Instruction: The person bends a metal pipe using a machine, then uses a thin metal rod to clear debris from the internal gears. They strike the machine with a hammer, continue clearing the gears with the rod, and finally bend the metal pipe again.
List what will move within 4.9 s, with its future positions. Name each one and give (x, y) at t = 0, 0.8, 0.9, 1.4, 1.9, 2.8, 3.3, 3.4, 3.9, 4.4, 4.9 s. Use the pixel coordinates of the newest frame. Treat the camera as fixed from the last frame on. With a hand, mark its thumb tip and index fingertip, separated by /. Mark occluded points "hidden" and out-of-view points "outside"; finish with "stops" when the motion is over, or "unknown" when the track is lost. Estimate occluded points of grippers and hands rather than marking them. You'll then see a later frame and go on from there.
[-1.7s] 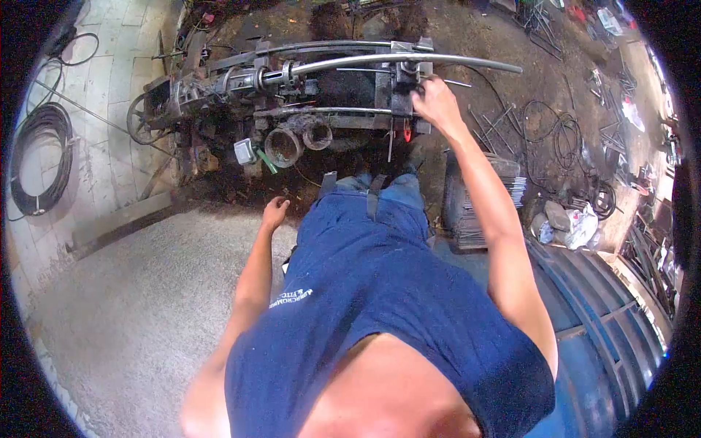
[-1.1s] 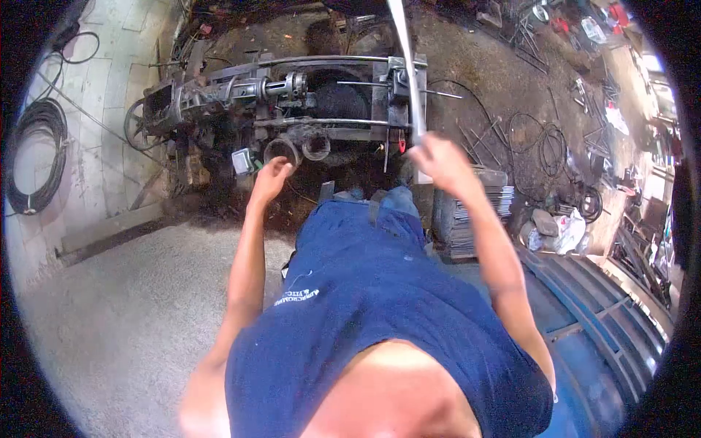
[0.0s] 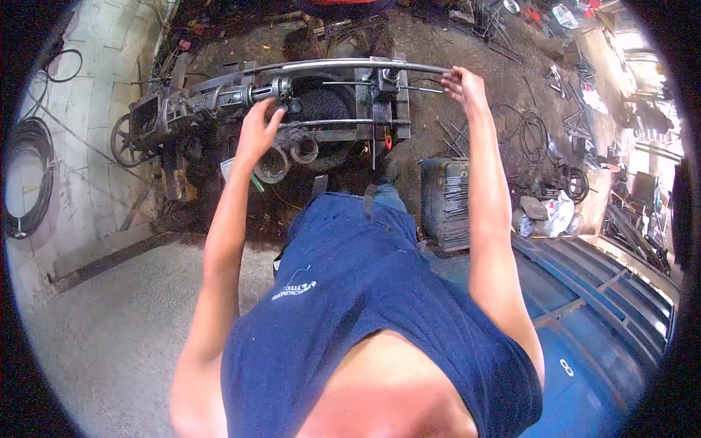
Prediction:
long metal pipe: (356, 62) (384, 71) (388, 75) (389, 66) (376, 65) (396, 73) stops
left hand: (281, 111)/(274, 101) (340, 54)/(317, 26) (314, 54)/(287, 33) (273, 87)/(247, 71) (340, 70)/(320, 84) (334, 41)/(322, 44) (349, 41)/(332, 50) (350, 39)/(338, 46) (269, 142)/(266, 134) (250, 254)/(250, 259) (269, 131)/(270, 126)
right hand: (454, 67)/(450, 70) (470, 110)/(462, 116) (427, 146)/(426, 159) (456, 64)/(451, 62) (479, 47)/(474, 55) (484, 115)/(478, 123) (487, 103)/(487, 114) (487, 105)/(487, 114) (352, 139)/(350, 140) (315, 151)/(315, 152) (341, 81)/(342, 78)

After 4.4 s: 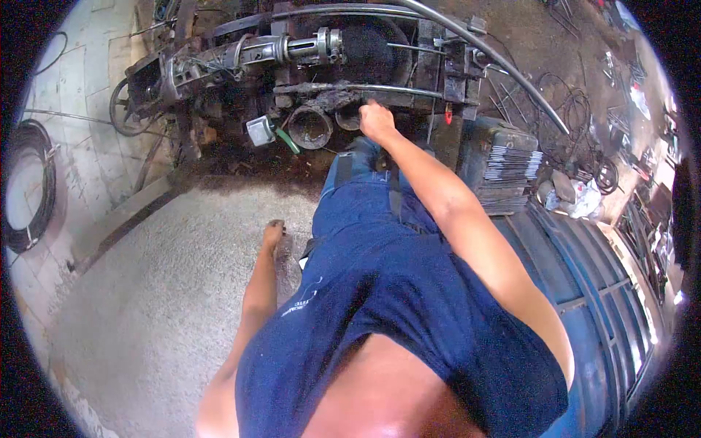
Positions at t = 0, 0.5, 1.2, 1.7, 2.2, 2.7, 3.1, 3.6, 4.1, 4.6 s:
left hand: (284, 219)/(284, 222) (318, 107)/(319, 98) (384, 47)/(392, 38) (395, 47)/(393, 44) (399, 46)/(393, 44) (399, 45)/(390, 44) (397, 45)/(388, 42) (400, 46)/(390, 41) (397, 44)/(388, 42) (378, 115)/(379, 110)
right hand: (365, 116)/(365, 115) (413, 46)/(414, 41) (413, 48)/(412, 42) (414, 117)/(428, 100) (395, 125)/(397, 106) (422, 73)/(430, 47) (423, 85)/(432, 59) (422, 87)/(429, 58) (418, 86)/(425, 64) (404, 118)/(400, 109)

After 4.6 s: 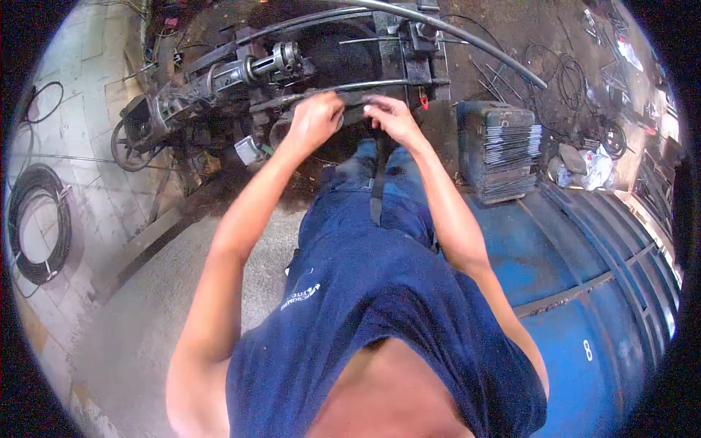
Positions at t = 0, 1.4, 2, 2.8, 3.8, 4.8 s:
wooden-handled hammer: hidden hidden (417, 109) (432, 107) (348, 65) (351, 63)
left hand: (338, 112)/(339, 107) (288, 174)/(281, 164) (311, 200)/(302, 190) (317, 206)/(306, 198) (282, 186)/(274, 180) (281, 188)/(275, 183)
right hand: (365, 109)/(362, 102) (422, 105)/(434, 104) (408, 102)/(429, 110) (423, 104)/(425, 107) (362, 79)/(370, 73) (364, 82)/(371, 80)

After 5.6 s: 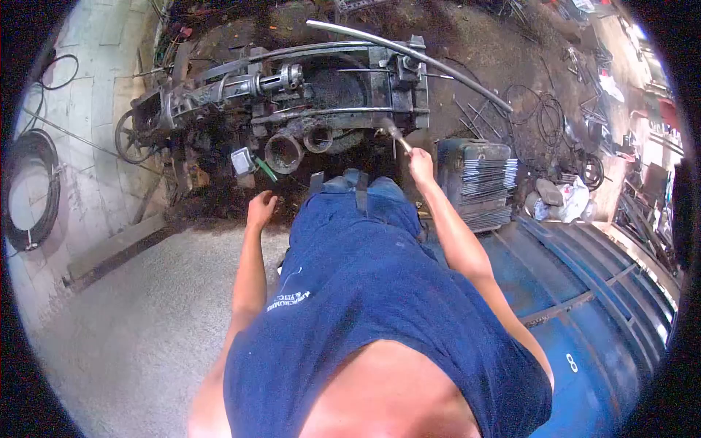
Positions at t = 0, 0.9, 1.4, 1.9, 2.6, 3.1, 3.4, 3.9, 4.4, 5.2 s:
thin metal poking rod: (394, 146) (398, 142) (386, 161) (289, 93) (152, 144) (152, 139) (157, 126) (138, 156) (131, 155) (137, 155)
left hand: (276, 196)/(270, 190) (298, 196)/(289, 190) (312, 171)/(302, 162) (251, 151)/(240, 142) (137, 134)/(137, 129) (127, 123)/(127, 127) (120, 132)/(123, 136) (119, 130)/(124, 136) (118, 128)/(122, 136) (125, 113)/(127, 123)
right hand: (412, 150)/(406, 153) (397, 158)/(396, 150) (429, 183)/(426, 179) (318, 117)/(317, 122) (152, 154)/(155, 153) (148, 146)/(155, 131) (156, 133)/(157, 125) (134, 153)/(130, 155) (127, 152)/(124, 153) (132, 156)/(131, 156)

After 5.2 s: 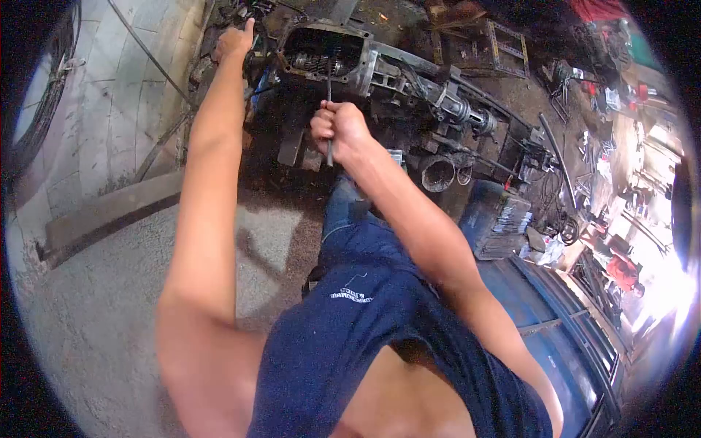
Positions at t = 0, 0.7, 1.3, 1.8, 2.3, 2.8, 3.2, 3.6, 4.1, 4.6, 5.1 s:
thin metal poking rod: (330, 107) (482, 214) (504, 186) (498, 192) stops
shiny steel workpiece rod: (528, 149) (528, 149) (528, 149) (528, 149) (524, 147) (521, 146) (510, 141) (510, 140) (512, 142) (514, 141) (507, 140)
sliding metal vise carriage: (532, 158) (532, 158) (532, 158) (532, 158) (533, 159) (533, 158) (523, 154) (521, 151) (524, 147) (525, 147) (518, 149)
left hand: (253, 21)/(235, 36) (380, 183)/(373, 182) (412, 193)/(411, 193) (441, 198)/(439, 196) (488, 99)/(480, 93) (490, 97)/(482, 90) stops
right hand: (325, 104)/(325, 104) (485, 242)/(480, 245) (506, 185)/(508, 185) (529, 190)/(528, 189) (552, 149)/(546, 143) (548, 152)/(544, 145) (534, 139)/(531, 136) (533, 136)/(528, 136) (534, 136)/(525, 132) (537, 136)/(527, 133) (538, 130)/(530, 127)

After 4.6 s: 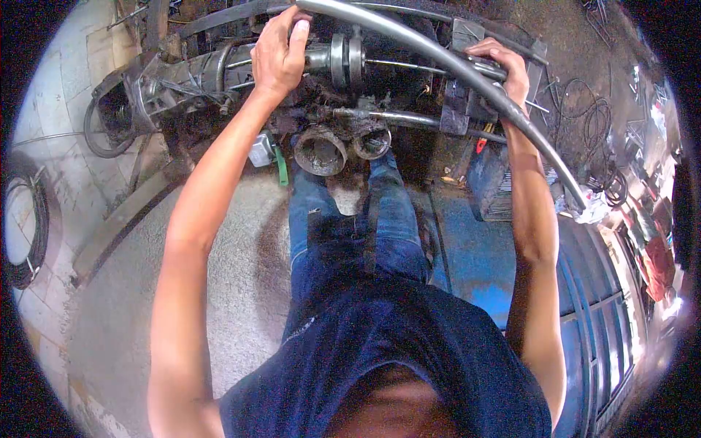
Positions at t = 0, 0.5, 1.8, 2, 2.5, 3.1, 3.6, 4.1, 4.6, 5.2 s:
long metal pipe: (469, 74) (469, 74) (522, 119) (520, 114) (520, 118) (517, 122) (520, 122) (518, 121) (518, 127) (516, 120)
shiny steel workpiece rod: (451, 73) (449, 70) (451, 123) stops
sliding metal vise carriage: (469, 85) (471, 90) (477, 154) stops
left hand: (299, 23)/(299, 12) (302, 22)/(297, 3) (289, 183)/(278, 170) (289, 186)/(277, 173) (290, 185)/(278, 172) (291, 188)/(279, 172) (291, 184)/(280, 168) (290, 189)/(278, 173) stops
right hand: (496, 59)/(472, 53) (511, 43)/(493, 39) (518, 113)/(524, 103) (509, 114)/(519, 100) (499, 122)/(517, 107) (498, 122)/(516, 108) (499, 121)/(517, 106) (499, 121)/(521, 107) (496, 129)/(516, 114) (490, 121)/(514, 109)

